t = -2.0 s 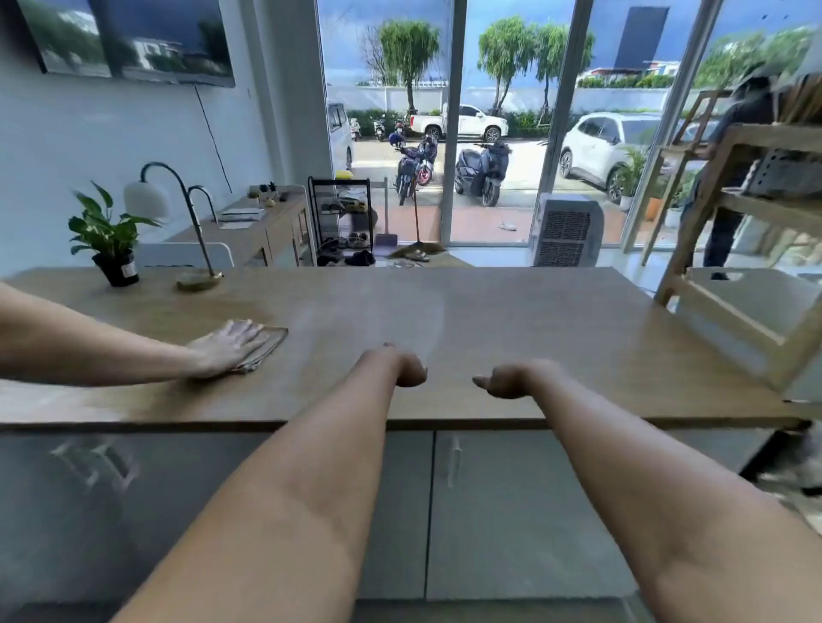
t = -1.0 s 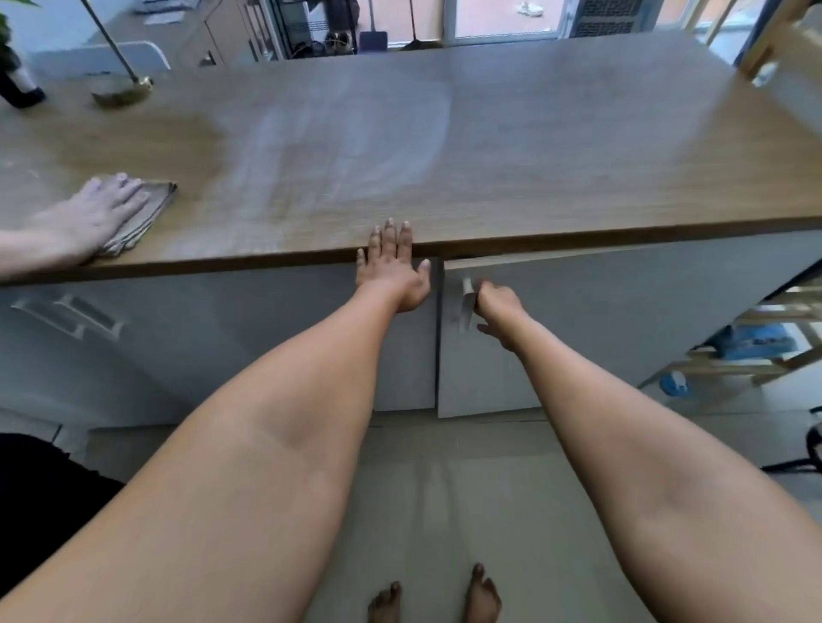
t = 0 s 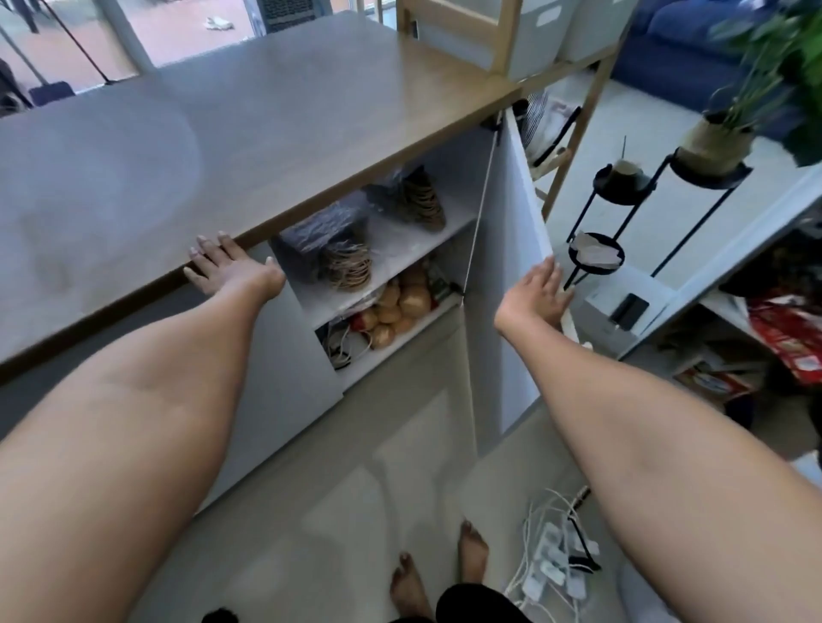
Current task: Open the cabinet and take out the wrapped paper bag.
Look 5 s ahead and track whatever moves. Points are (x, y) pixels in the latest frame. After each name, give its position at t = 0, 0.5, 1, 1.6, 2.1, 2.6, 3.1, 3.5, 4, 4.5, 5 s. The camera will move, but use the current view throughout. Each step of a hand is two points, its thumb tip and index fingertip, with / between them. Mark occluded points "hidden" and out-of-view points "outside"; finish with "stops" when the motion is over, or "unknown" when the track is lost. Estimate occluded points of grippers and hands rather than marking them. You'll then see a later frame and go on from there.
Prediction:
white cabinet door: (511, 276) (583, 274) (578, 265) stops
plastic package of small paper bags: (414, 193) (414, 193) (414, 193) (414, 193) (414, 193) (413, 192) (447, 219) (473, 236) (526, 184) (492, 66) (392, 12)
left hand: (270, 260)/(217, 235) (315, 261)/(253, 224) (420, 245)/(388, 219) (432, 212)/(404, 205) (398, 177)/(388, 196) (392, 178)/(399, 196) (434, 199)/(441, 208) (465, 222)/(464, 236) (513, 174)/(515, 196) (486, 31)/(441, 99) outside/(349, 30)
right hand: (537, 292)/(546, 259) (536, 308)/(544, 260) (539, 246)/(547, 220) (496, 202)/(503, 186) (456, 180)/(459, 196) (418, 160)/(419, 177) (450, 198)/(457, 208) (483, 219)/(482, 238) (542, 164)/(535, 189) (511, 33)/(517, 57) outside/(406, 12)

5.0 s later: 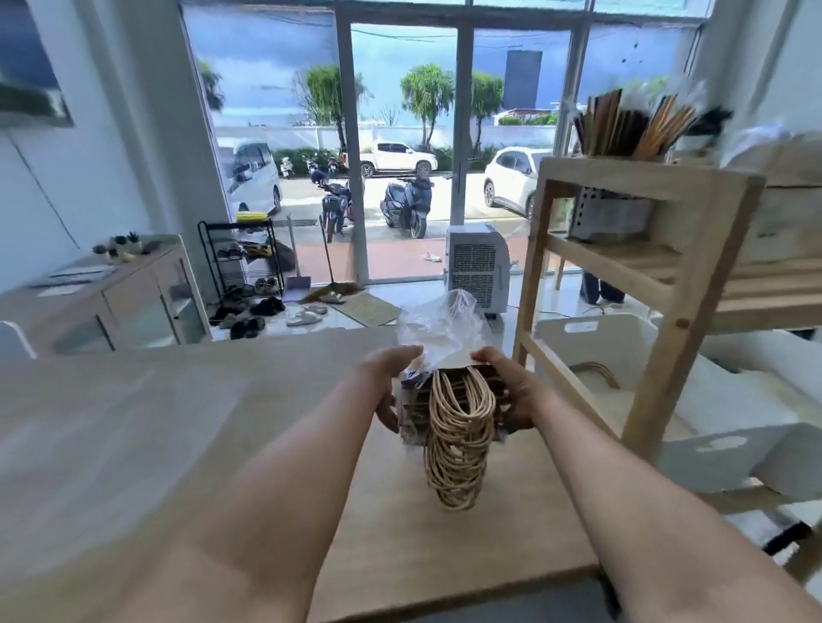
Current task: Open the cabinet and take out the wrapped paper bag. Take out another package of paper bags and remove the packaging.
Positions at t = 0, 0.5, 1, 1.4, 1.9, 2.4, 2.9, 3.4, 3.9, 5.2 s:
plastic package of small paper bags: (450, 379) (437, 332) (437, 336) stops
plastic package of large paper bags: (320, 606) (320, 606) (320, 606) (320, 606) (320, 606) (320, 606) (328, 577) outside outside outside
left hand: (433, 351)/(399, 378) (424, 307)/(404, 337) (413, 306)/(394, 341) (378, 339)/(363, 364) (319, 621)/(299, 615) outside (278, 568)/(285, 612) (284, 618)/outside outside outside
right hand: (464, 356)/(470, 381) (448, 309)/(454, 326) (447, 306)/(450, 323) (456, 330)/(475, 343) (403, 568)/(413, 575) outside (363, 534)/(377, 546) (361, 594)/(365, 613) outside outside

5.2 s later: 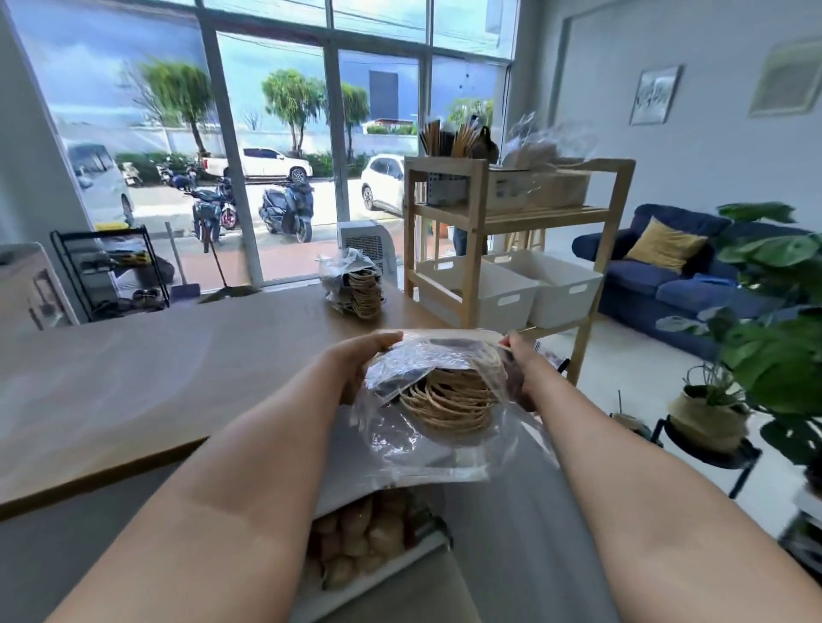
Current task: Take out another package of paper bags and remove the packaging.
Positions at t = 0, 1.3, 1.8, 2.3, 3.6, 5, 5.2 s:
plastic package of large paper bags: (443, 383) (267, 313) (263, 327) (247, 321) stops
left hand: (407, 338)/(407, 362) (234, 277)/(237, 295) (239, 294)/(232, 312) (258, 262)/(241, 271) (335, 257)/(332, 263) (336, 264)/(334, 278) (335, 263)/(333, 277)
right hand: (496, 341)/(500, 358) (296, 269)/(297, 274) (288, 290)/(293, 292) (305, 259)/(310, 268) (380, 265)/(381, 271) (345, 257)/(356, 282) (344, 261)/(351, 278)

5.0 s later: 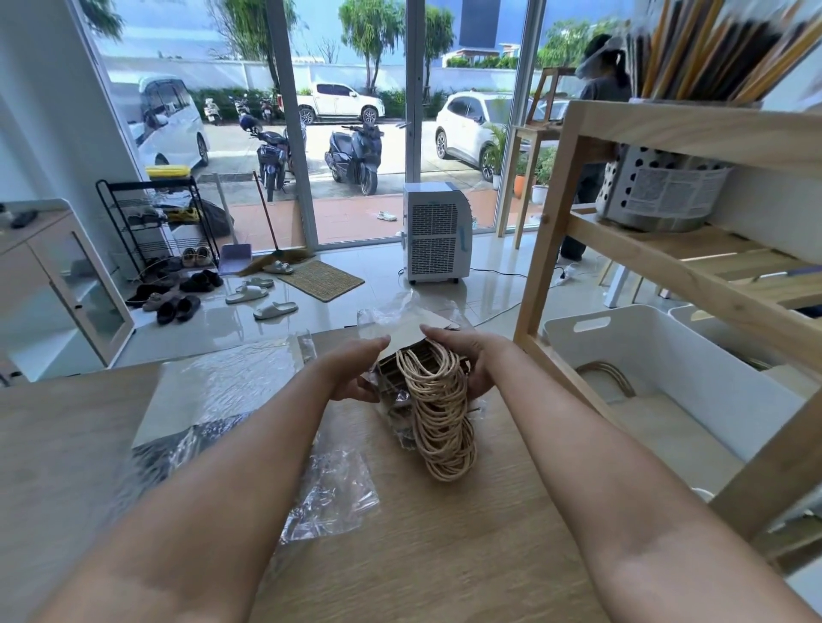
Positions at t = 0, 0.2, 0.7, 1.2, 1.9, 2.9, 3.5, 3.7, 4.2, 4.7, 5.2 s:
plastic package of small paper bags: (417, 375) (418, 373) (413, 390) (396, 402) (409, 354) stops
stack of brown paper bags: (417, 353) (418, 348) (426, 345) (477, 399) (527, 601) (492, 599) outside (489, 613) (489, 581) stops
left hand: (392, 338)/(388, 355) (390, 336)/(386, 353) (386, 322)/(378, 336) (409, 313)/(358, 317) outside/(479, 557) outside/(414, 513) outside/(468, 511) (477, 619)/(477, 515) (462, 594)/(467, 480) (461, 594)/(468, 479) (468, 603)/(473, 498)
right hand: (412, 331)/(428, 375) (409, 335)/(419, 364) (425, 332)/(431, 335) (522, 410)/(528, 421) outside/(600, 490) (516, 611)/(554, 464) outside/(539, 510) outside/(540, 503) (552, 593)/(548, 560) (544, 519)/(559, 540) (568, 498)/(565, 524)

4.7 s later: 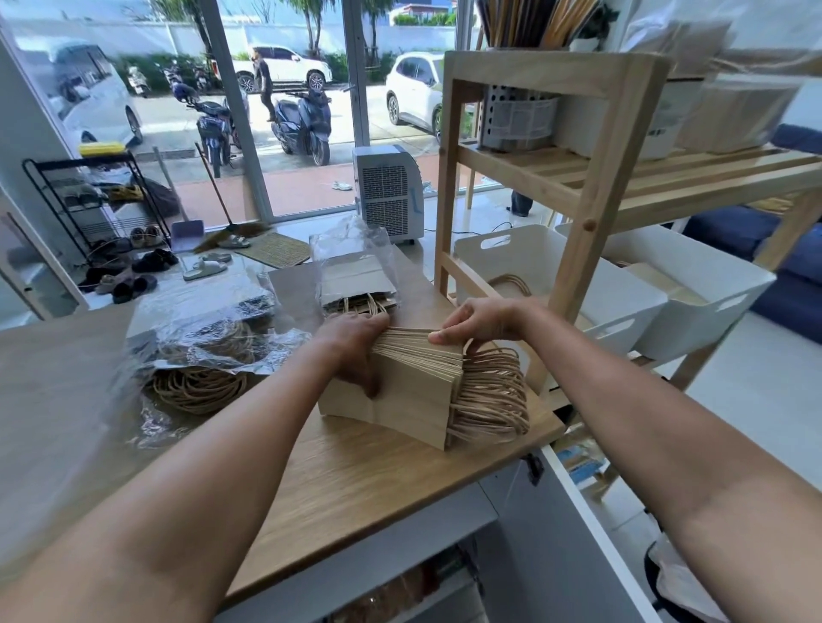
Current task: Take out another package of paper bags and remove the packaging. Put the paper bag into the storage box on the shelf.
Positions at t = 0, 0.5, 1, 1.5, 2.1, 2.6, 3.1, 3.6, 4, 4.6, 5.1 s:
stack of brown paper bags: (396, 385) (395, 384) (399, 343) (396, 357) (393, 360) (569, 407) outside (815, 342) (736, 253) (693, 271) (685, 272)
left hand: (380, 396)/(386, 333) (384, 399)/(388, 344) (385, 368)/(383, 330) (408, 395)/(386, 358) (375, 357)/(368, 315) (546, 390)/(541, 337) outside/(804, 394) (765, 292)/(761, 306) (699, 220)/(692, 234) (675, 243)/(618, 273) (667, 252)/(620, 285)
right hand: (430, 341)/(439, 352) (439, 319)/(448, 348) (442, 371)/(463, 311) (432, 371)/(423, 308) (420, 351)/(422, 301) (600, 398)/(605, 348) outside outside outside/(801, 299) (814, 268)/(770, 275) (808, 273)/(771, 277)

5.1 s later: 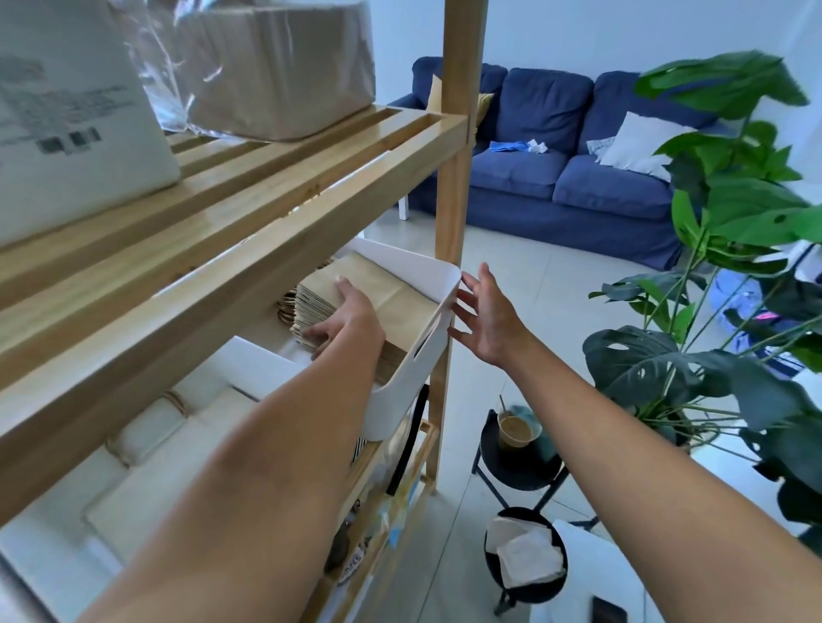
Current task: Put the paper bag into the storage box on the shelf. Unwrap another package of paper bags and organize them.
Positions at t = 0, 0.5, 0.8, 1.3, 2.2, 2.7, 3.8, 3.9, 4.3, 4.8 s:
left hand: (342, 276)/(315, 333) (342, 269)/(295, 323) (375, 307)/(329, 289) outside unknown
right hand: (481, 266)/(455, 272) (474, 277)/(451, 287) (476, 345)/(456, 340) outside unknown

